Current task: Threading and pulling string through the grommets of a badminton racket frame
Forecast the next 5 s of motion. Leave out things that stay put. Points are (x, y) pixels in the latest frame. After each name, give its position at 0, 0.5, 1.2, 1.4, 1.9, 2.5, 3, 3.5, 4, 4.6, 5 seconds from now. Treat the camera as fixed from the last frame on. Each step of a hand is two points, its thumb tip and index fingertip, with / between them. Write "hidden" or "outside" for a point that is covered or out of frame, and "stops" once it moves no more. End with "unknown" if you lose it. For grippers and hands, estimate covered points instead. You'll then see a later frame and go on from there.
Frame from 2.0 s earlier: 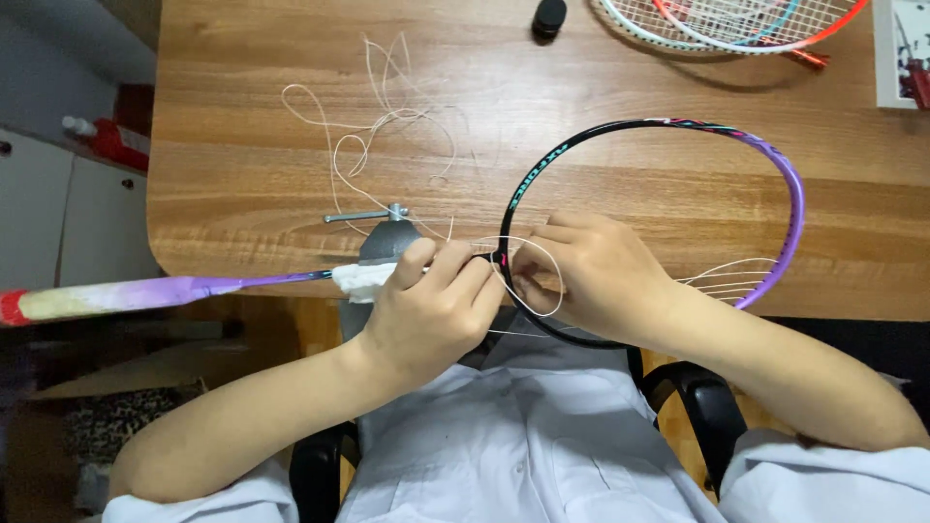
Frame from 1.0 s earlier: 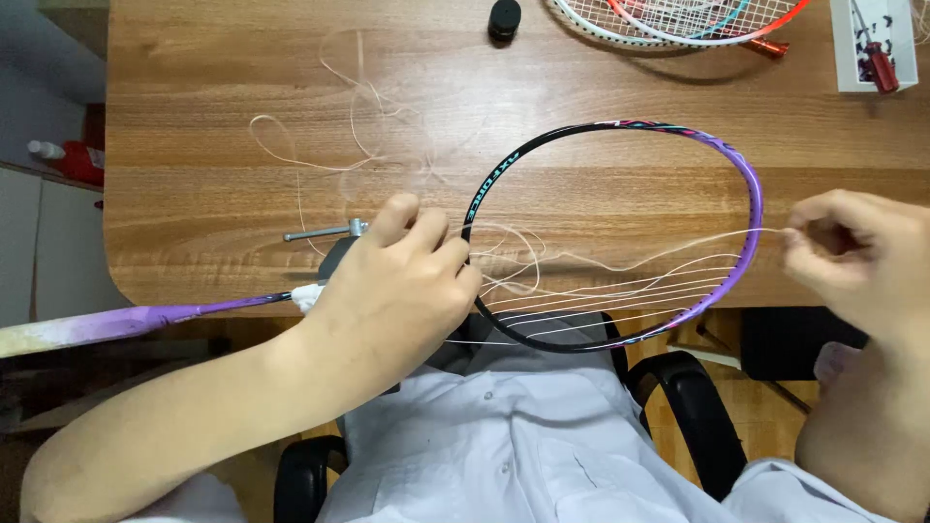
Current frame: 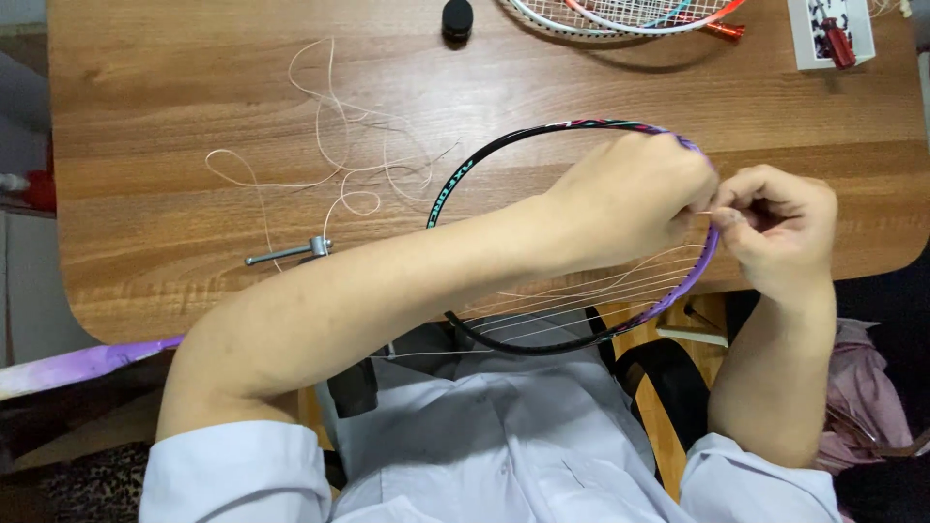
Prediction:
left hand: (678, 208)/(670, 220) (692, 221)/(675, 221) (684, 233)/(670, 229) (686, 230)/(673, 229) (694, 231)/(678, 228) (690, 232)/(678, 229) (699, 234)/(684, 234) (701, 238)/(679, 237) (690, 244)/(680, 238) (695, 241)/(680, 237) (691, 241)/(684, 243)
right hand: (715, 206)/(722, 215) (727, 209)/(734, 216) (743, 204)/(748, 214) (745, 212)/(745, 220) (741, 223)/(741, 231) (740, 228)/(738, 236) (730, 240)/(720, 245) (726, 241)/(717, 247) (722, 240)/(718, 247) (723, 242)/(716, 245) (720, 252)/(709, 246)

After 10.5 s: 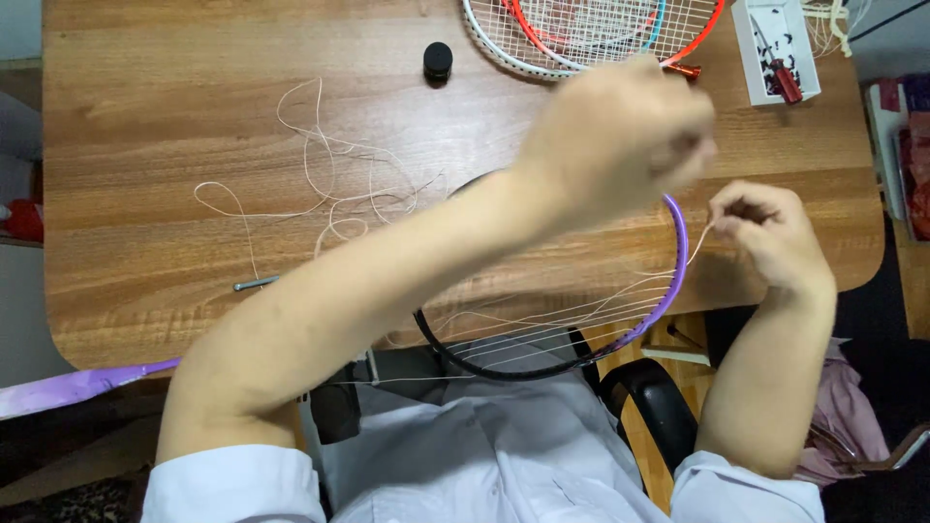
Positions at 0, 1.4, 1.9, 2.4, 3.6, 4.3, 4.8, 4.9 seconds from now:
white racket string: (371, 203) (455, 282) (474, 288) (484, 285) (481, 287) (487, 286) (473, 285) (473, 282)
left hand: (701, 137)/(673, 153) (554, 92)/(541, 102) (579, 121)/(612, 74) (576, 176)/(576, 150) (552, 76)/(578, 3) (572, 102)/(582, 65) (478, 33)/(480, 21) (486, 43)/(487, 35)
right hand: (721, 226)/(715, 225) (616, 138)/(616, 168) (582, 63)/(590, 81) (552, 76)/(541, 89) (593, 50)/(592, 80) (577, 55)/(582, 101) (568, 121)/(566, 139) (569, 111)/(558, 131)

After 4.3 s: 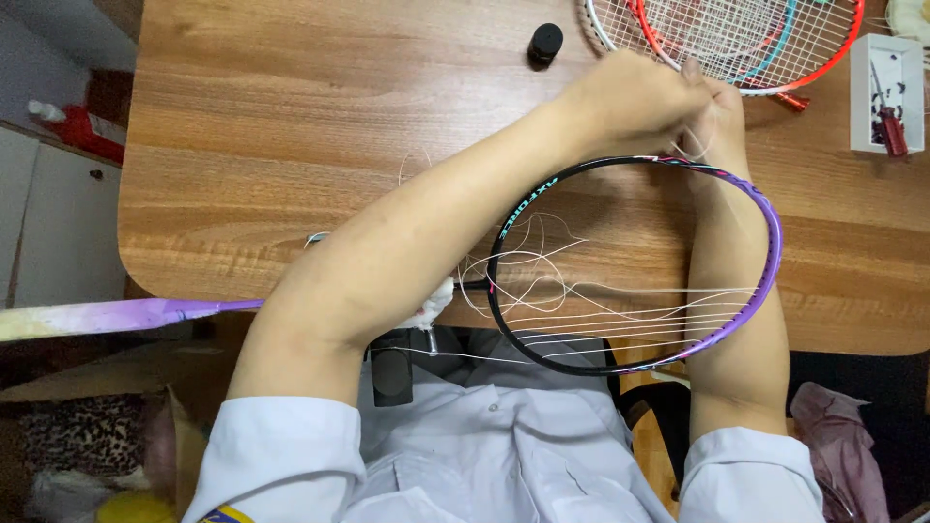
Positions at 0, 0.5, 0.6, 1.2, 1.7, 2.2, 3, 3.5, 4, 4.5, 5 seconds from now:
left hand: (678, 107)/(698, 70) (594, 16)/(600, 4) (599, 29)/(603, 20) (672, 135)/(684, 152) (659, 67)/(655, 68) (589, 19)/(602, 21) (663, 150)/(666, 163) (676, 135)/(672, 129) (625, 17)/(623, 17) (689, 137)/(733, 28) (687, 156)/(684, 161)
right hand: (691, 58)/(684, 108) (673, 126)/(664, 144) (678, 115)/(657, 135) (692, 61)/(656, 62) (704, 81)/(688, 67) (693, 146)/(687, 174) (659, 70)/(637, 81) (663, 77)/(649, 99) (704, 135)/(691, 161) (676, 97)/(662, 107) (648, 70)/(649, 109)

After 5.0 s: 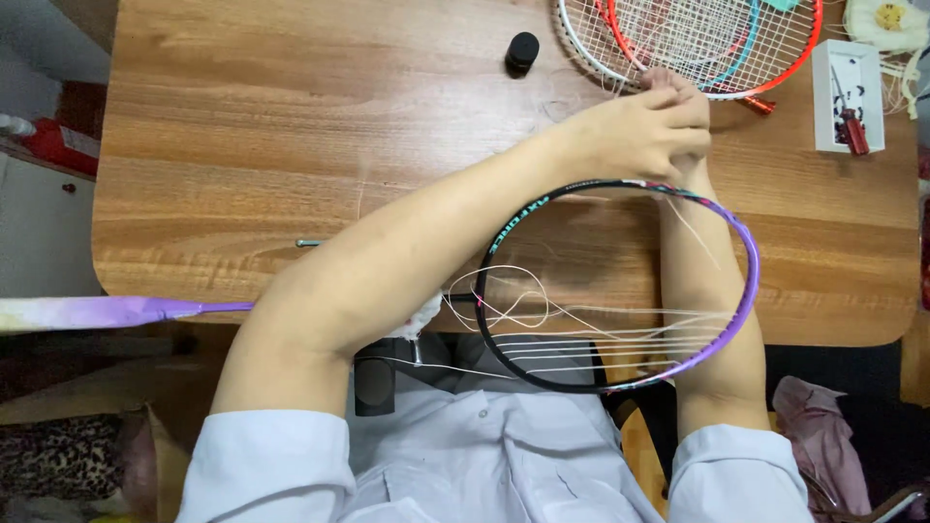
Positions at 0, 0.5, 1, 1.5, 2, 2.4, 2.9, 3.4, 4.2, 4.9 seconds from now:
left hand: (660, 160)/(657, 165) (670, 115)/(660, 92) (666, 98)/(701, 43) (673, 143)/(664, 146) (625, 52)/(634, 57) (687, 100)/(754, 71) (675, 154)/(670, 165) (662, 153)/(649, 165) (656, 86)/(657, 90) (658, 145)/(648, 155)
right hand: (619, 77)/(622, 115) (656, 93)/(662, 142) (664, 73)/(671, 106) (647, 93)/(655, 105) (683, 130)/(687, 162) (679, 67)/(701, 82) (677, 64)/(667, 90) (667, 70)/(651, 87) (684, 121)/(660, 159) (672, 64)/(658, 83)

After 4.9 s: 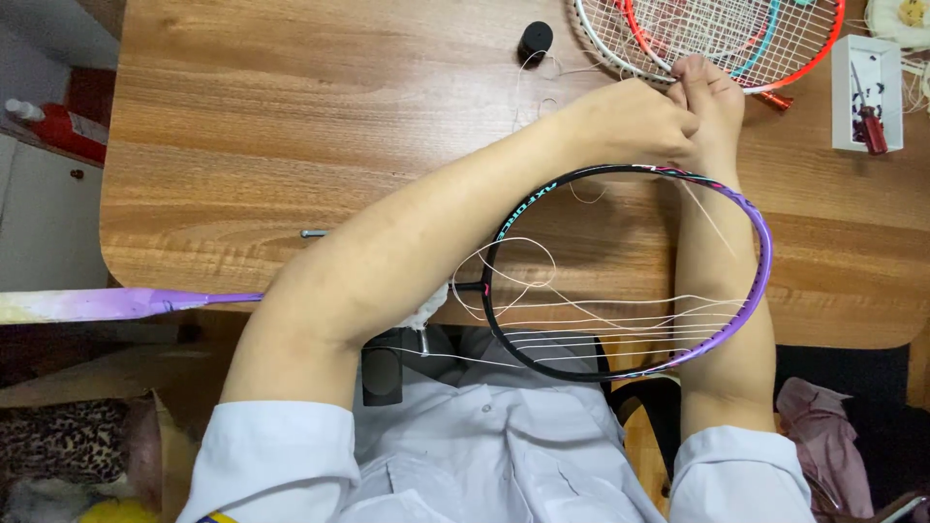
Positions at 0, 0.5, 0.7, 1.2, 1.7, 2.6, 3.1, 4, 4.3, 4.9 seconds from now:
white racket string: (546, 285) (540, 278) (534, 273) (542, 285) (537, 288) (540, 279) (540, 294) (544, 291) (544, 292) (583, 317)
left hand: (674, 139)/(663, 149) (641, 59)/(648, 60) (639, 46)/(642, 51) (655, 127)/(673, 135) (668, 149)/(662, 112) (670, 132)/(701, 61) (680, 156)/(692, 176) (666, 87)/(670, 84) (663, 79)/(664, 80) (680, 110)/(703, 98)
right hand: (691, 56)/(675, 76) (686, 68)/(645, 110) (665, 94)/(660, 120) (687, 53)/(673, 79) (661, 98)/(663, 102) (661, 106)/(667, 96) (681, 64)/(709, 85) (703, 99)/(672, 131) (679, 132)/(676, 148) (724, 56)/(714, 75)

